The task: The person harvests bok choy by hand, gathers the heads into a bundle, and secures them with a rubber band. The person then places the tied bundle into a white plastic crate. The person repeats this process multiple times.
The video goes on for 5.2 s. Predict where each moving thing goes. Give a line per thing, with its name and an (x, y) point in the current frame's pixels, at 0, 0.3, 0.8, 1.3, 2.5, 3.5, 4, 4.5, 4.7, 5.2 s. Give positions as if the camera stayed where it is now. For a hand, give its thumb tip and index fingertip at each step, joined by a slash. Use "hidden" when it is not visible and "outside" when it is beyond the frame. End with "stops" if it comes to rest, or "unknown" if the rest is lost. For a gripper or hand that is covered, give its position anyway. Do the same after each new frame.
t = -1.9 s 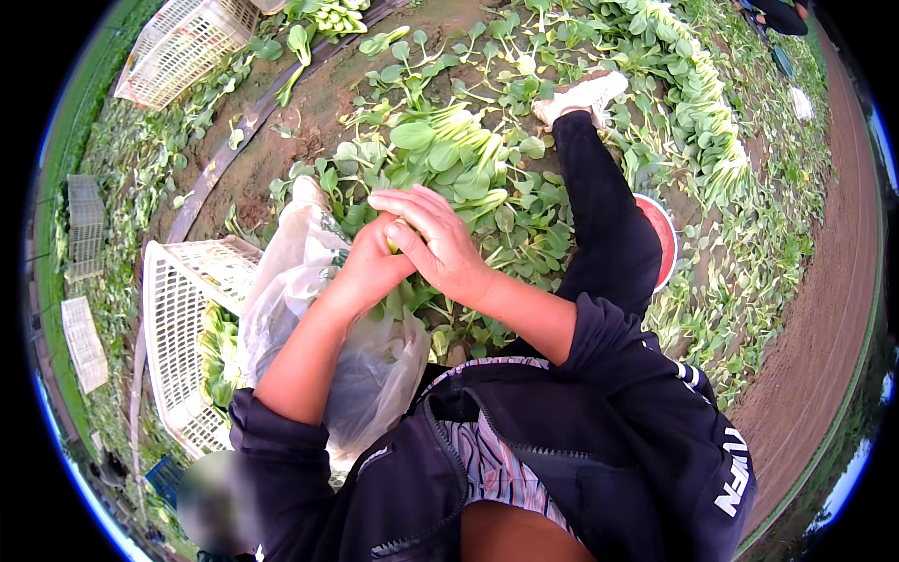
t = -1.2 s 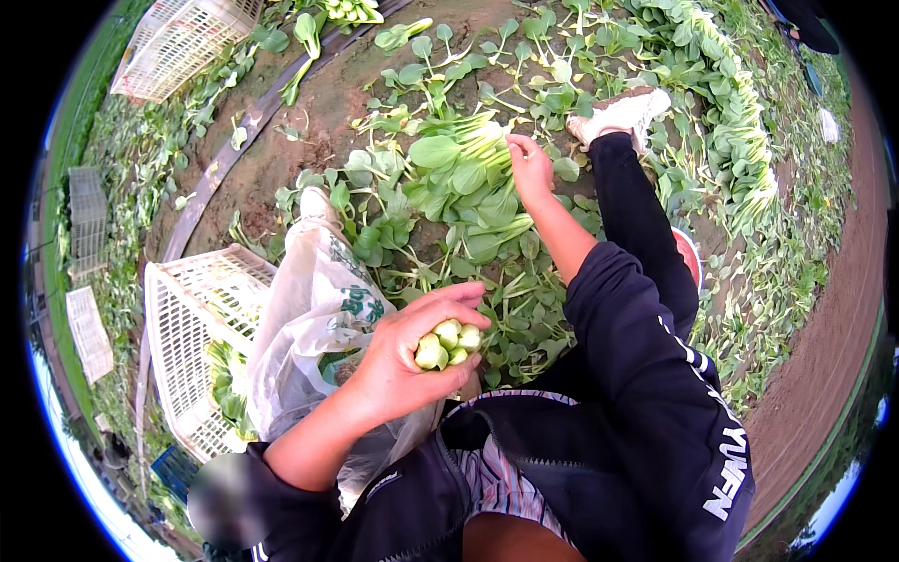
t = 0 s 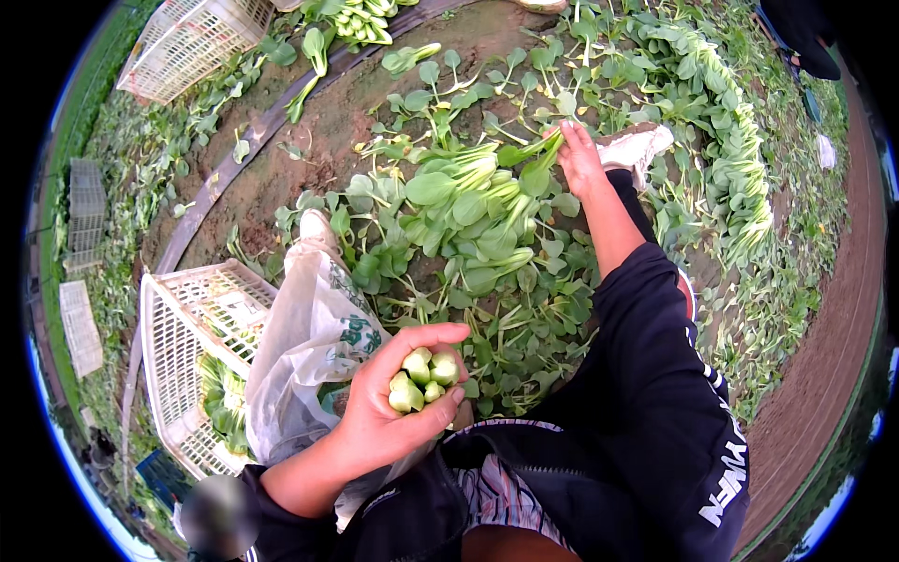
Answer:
bok choy bundle: (423, 381) (410, 373) (402, 343) (424, 333) (464, 376) (479, 420) (456, 361) (407, 300) (402, 304) (397, 294)
handful of bok choy: (537, 157) (506, 152) (524, 162) (479, 285) (513, 316) (512, 251) (537, 255) (525, 261) (489, 250) (512, 287)
left hand: (456, 398)/(462, 330) (449, 397)/(446, 321) (439, 358)/(431, 291) (453, 352)/(451, 311) (462, 397)/(486, 328) (465, 433)/(510, 366) (451, 380)/(449, 285) (420, 328)/(393, 255) (414, 327)/(392, 254) (420, 320)/(397, 246)
right hand: (556, 125)/(553, 125) (495, 152)/(502, 145) (495, 157)/(492, 145) (467, 266)/(454, 256) (500, 309)/(487, 290) (505, 256)/(513, 244) (511, 258)/(518, 240) (502, 270)/(505, 252) (490, 258)/(490, 246) (497, 295)/(493, 279)

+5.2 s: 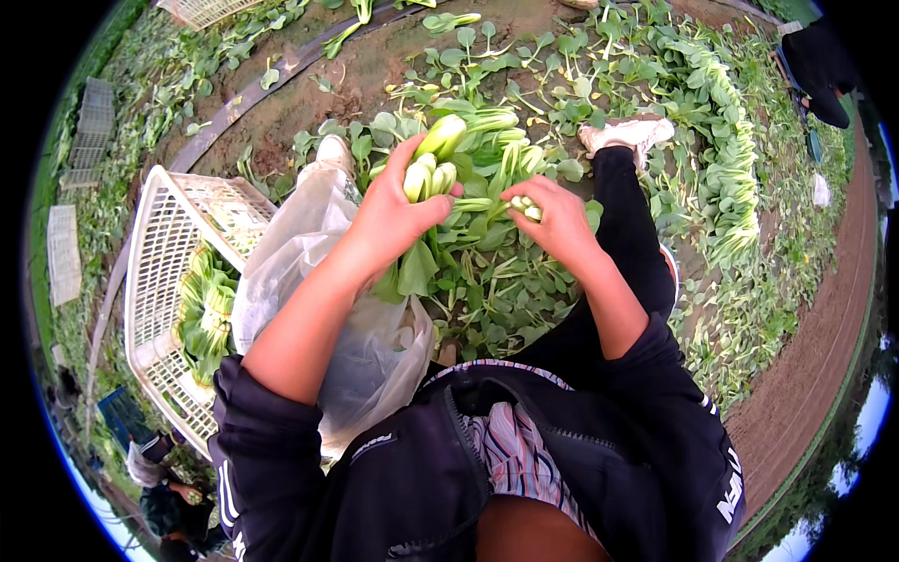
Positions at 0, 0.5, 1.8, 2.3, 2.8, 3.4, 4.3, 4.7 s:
bok choy bundle: (430, 178) (456, 206) (462, 225) (459, 214) (460, 213) (467, 198) (299, 349) (289, 347)
handful of bok choy: (524, 208) (527, 228) (576, 210) (554, 201) (524, 210) hidden hidden hidden
bok choy head: hidden hidden hidden hidden hidden hidden (473, 259) (454, 206)
left hand: (450, 201)/(437, 140) (487, 232)/(475, 170) (482, 269)/(494, 196) (486, 255)/(489, 160) (479, 238)/(484, 164) (486, 227)/(472, 136) (313, 340)/(268, 303) (316, 341)/(266, 296)
right hand: (509, 214)/(508, 198) (497, 237)/(490, 222) (549, 211)/(547, 183) (520, 205)/(527, 166) (492, 207)/(496, 174) (487, 189)/(486, 155) (305, 410)/(283, 288) (482, 222)/(484, 218)

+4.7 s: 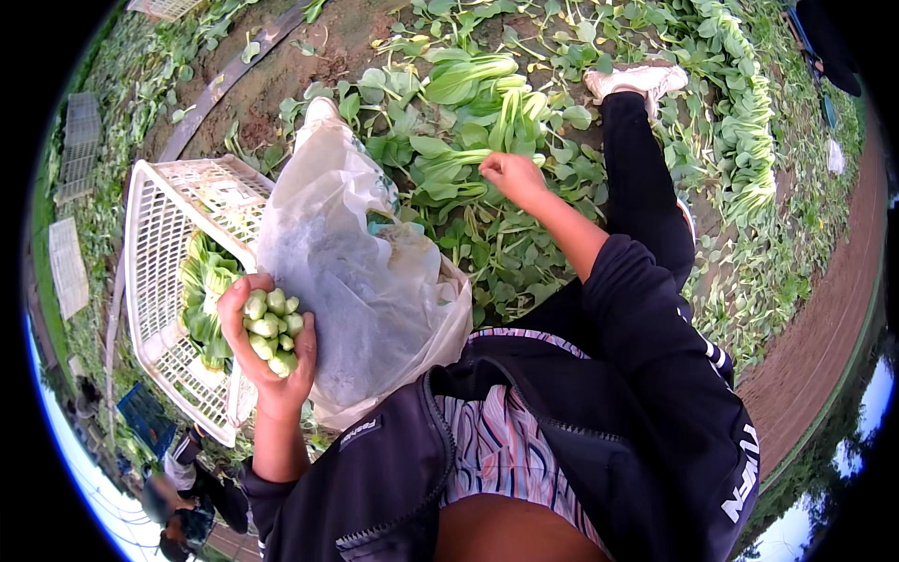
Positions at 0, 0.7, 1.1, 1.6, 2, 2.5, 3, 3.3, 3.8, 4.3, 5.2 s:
bok choy bundle: (272, 329) (270, 298) (280, 323) (308, 313) (291, 330) (272, 348) (283, 334) (327, 301) (319, 309) (301, 318) (278, 330)
bok choy head: (452, 159) (470, 115) (327, 403) hidden hidden hidden hidden hidden hidden hidden hidden
handful of bok choy: hidden hidden hidden hidden hidden (502, 122) (469, 104) (308, 209) (337, 228) (420, 132) (450, 173)
left hand: (304, 318)/(241, 278) (312, 308)/(240, 245) (334, 378)/(258, 243) (334, 331)/(286, 258) (319, 314)/(266, 264) (318, 342)/(232, 304) (324, 329)/(250, 279) (347, 317)/(317, 247) (342, 326)/(319, 259) (327, 329)/(298, 255) (316, 336)/(257, 276)
right hand: (484, 174)/(486, 170) (525, 128)/(521, 102) (340, 357)/(333, 321) (339, 361)/(327, 286) (274, 395)/(229, 294) (510, 89)/(520, 88) (462, 109)/(481, 91) (332, 233)/(364, 174) (439, 212)/(432, 177) (487, 108)/(453, 86) (447, 188)/(446, 166)

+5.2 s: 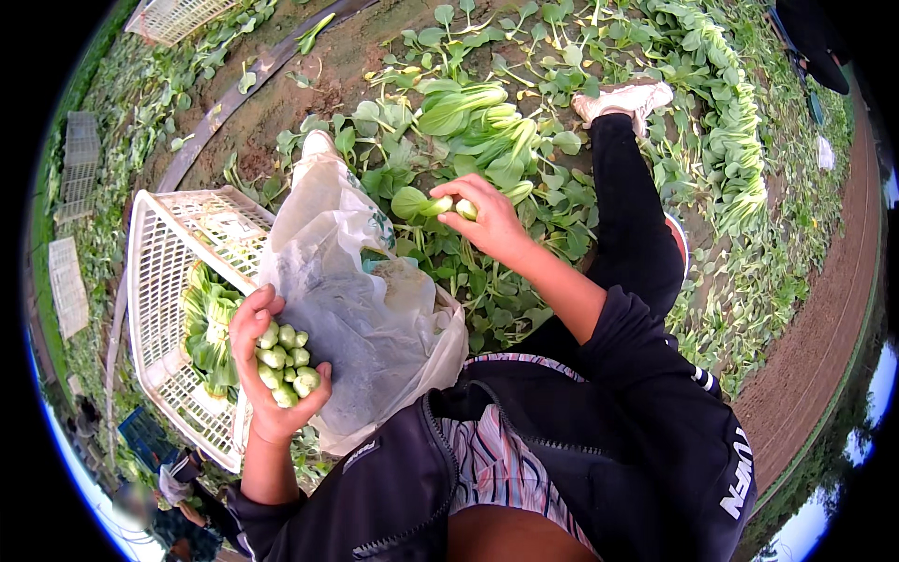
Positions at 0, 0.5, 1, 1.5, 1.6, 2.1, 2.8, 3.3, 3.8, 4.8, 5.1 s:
bok choy bundle: (285, 362) (289, 356) (277, 363) (297, 344) (298, 345) (310, 349) (208, 442) (279, 368) (304, 334) (286, 335) (280, 345)
handful of bok choy: (445, 207) (476, 194) (509, 211) (437, 214) (376, 287) (350, 315) hidden hidden hidden hidden hidden
bok choy head: hidden hidden hidden hidden hidden hidden hidden hidden (511, 208) (501, 136) (485, 265)
left hand: (321, 368)/(264, 313) (321, 359)/(272, 302) (314, 367)/(255, 314) (333, 356)/(274, 296) (337, 359)/(269, 295) (332, 363)/(273, 306) (267, 443)/(148, 382) (323, 366)/(240, 326) (333, 349)/(266, 267) (336, 358)/(239, 287) (341, 378)/(238, 282)
right hand: (442, 221)/(441, 200) (452, 195)/(452, 174) (514, 184)/(525, 186) (419, 231)/(406, 192) (370, 297)/(347, 263) (340, 316)/(305, 299) (218, 506)/(149, 371) (312, 426)/(257, 298) (346, 238)/(333, 152) (525, 176)/(529, 152) (550, 255)/(509, 217)

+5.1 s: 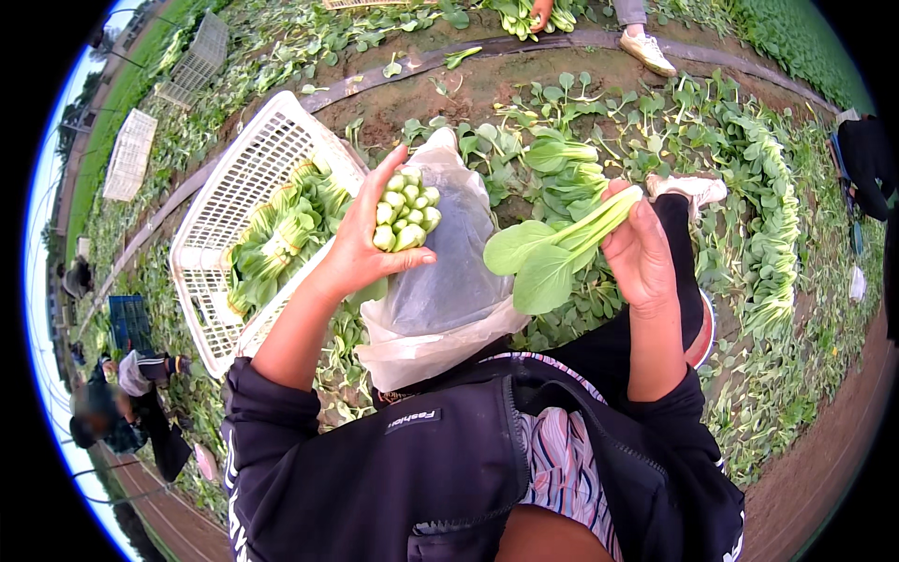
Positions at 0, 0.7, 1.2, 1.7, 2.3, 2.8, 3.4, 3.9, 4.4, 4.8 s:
bok choy bundle: (405, 212) (427, 221) (410, 215) (385, 221) (380, 221) (373, 222) (401, 218) (399, 204) (385, 206) (405, 225)
bok choy head: (565, 244) (421, 260) hidden hidden hidden hidden hidden hidden hidden hidden
bok choy head: hidden hidden hidden hidden (602, 224) (584, 199) (580, 128) (428, 291) (395, 257) hidden
left hand: (437, 263)/(401, 153) (440, 294)/(430, 145) (439, 245)/(406, 163) (416, 257)/(363, 169) (411, 255)/(346, 168) (404, 255)/(337, 172) (428, 257)/(387, 165) (410, 246)/(399, 151) (390, 249)/(412, 154) (411, 257)/(398, 170)
right hand: (627, 208)/(604, 186) (426, 260)/(449, 245) (399, 237)/(415, 168) (579, 185)/(579, 177) (620, 204)/(625, 205) (602, 200)/(609, 204) (603, 154)/(607, 138) (451, 248)/(447, 233) (409, 237)/(428, 215) (500, 207)/(492, 198)

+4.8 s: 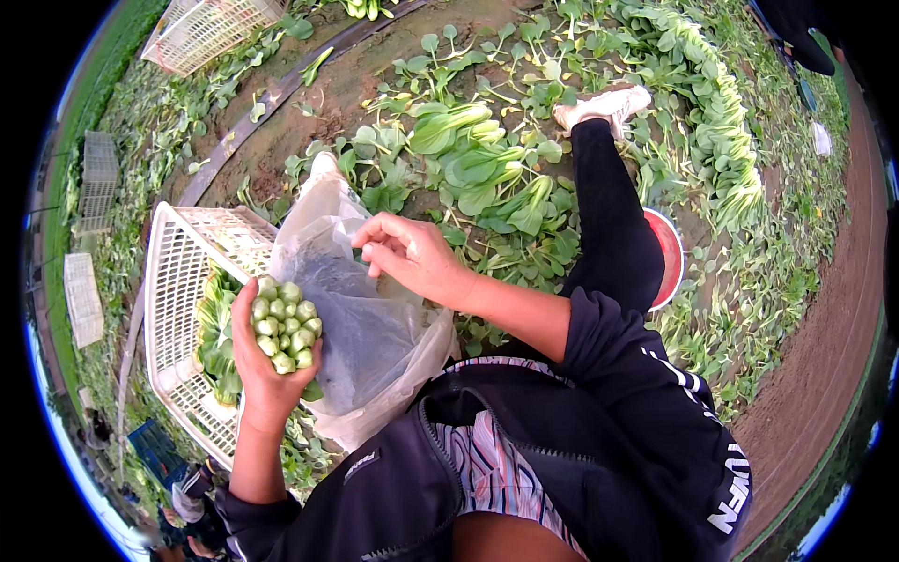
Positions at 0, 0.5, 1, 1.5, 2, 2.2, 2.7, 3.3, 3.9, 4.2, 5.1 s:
bok choy bundle: (285, 325) (263, 338) (267, 328) (258, 340) (266, 326) (264, 331) (253, 338) (284, 311) (297, 313) (290, 316) (202, 370)
handful of bok choy: hidden (496, 170) (517, 160) (493, 155) (517, 154) (522, 162) (510, 151) (451, 103) (271, 263) (316, 243) hidden
left hand: (309, 343)/(249, 283) (297, 352)/(216, 305) (301, 340)/(222, 293) (294, 357)/(211, 312) (302, 340)/(221, 293) (300, 344)/(220, 297) (293, 355)/(206, 311) (311, 330)/(240, 263) (322, 331)/(241, 260) (326, 341)/(243, 262) (252, 390)/(149, 326)
right hand: (375, 247)/(365, 239) (521, 153)/(530, 160) (532, 131)/(529, 130) (491, 151)/(500, 145) (524, 127)/(526, 122) (534, 132)/(528, 129) (500, 143)/(511, 144) (433, 113)/(431, 101) (260, 277)/(234, 244) (304, 251)/(279, 224) (200, 390)/(174, 294)

